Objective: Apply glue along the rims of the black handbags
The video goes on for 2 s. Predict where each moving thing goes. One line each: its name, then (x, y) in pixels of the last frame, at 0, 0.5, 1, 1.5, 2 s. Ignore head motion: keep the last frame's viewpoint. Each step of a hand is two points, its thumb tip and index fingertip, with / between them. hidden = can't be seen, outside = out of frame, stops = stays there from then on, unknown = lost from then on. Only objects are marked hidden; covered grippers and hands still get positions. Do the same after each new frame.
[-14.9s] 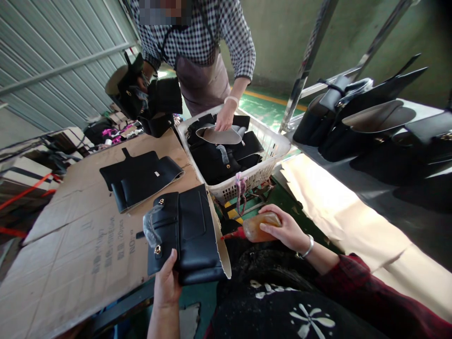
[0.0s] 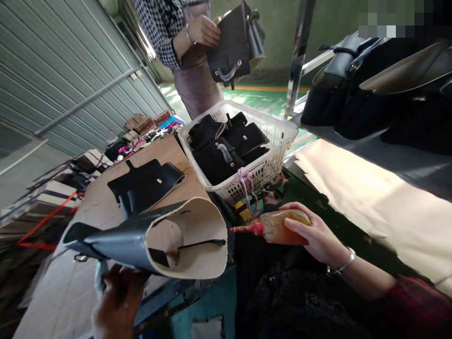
black leather handbag: (145, 241) (181, 228) (181, 221) (178, 223) (177, 224)
glue bottle with red nozzle: (281, 227) (284, 215) (268, 200) (264, 201) (270, 213)
left hand: (115, 269)/(133, 257) (143, 256)/(147, 246) (146, 243)/(154, 236) (144, 244)/(151, 240) (143, 249)/(147, 245)
right hand: (285, 220)/(284, 213) (286, 208)/(287, 204) (269, 194)/(271, 191) (263, 196)/(264, 193) (269, 206)/(270, 202)

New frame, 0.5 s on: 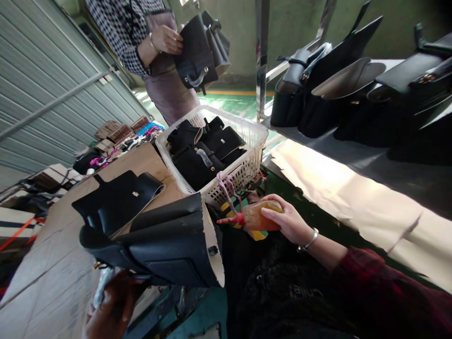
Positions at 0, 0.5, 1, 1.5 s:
glue bottle with red nozzle: (260, 216) (246, 203) (243, 204) (249, 216)
left hand: (114, 288)/(121, 274) (116, 272)/(129, 260) (115, 273)/(126, 266) (114, 278)/(121, 272)
right hand: (260, 210)/(263, 205) (246, 197)/(248, 193) (241, 200)/(243, 196) (247, 209)/(249, 205)

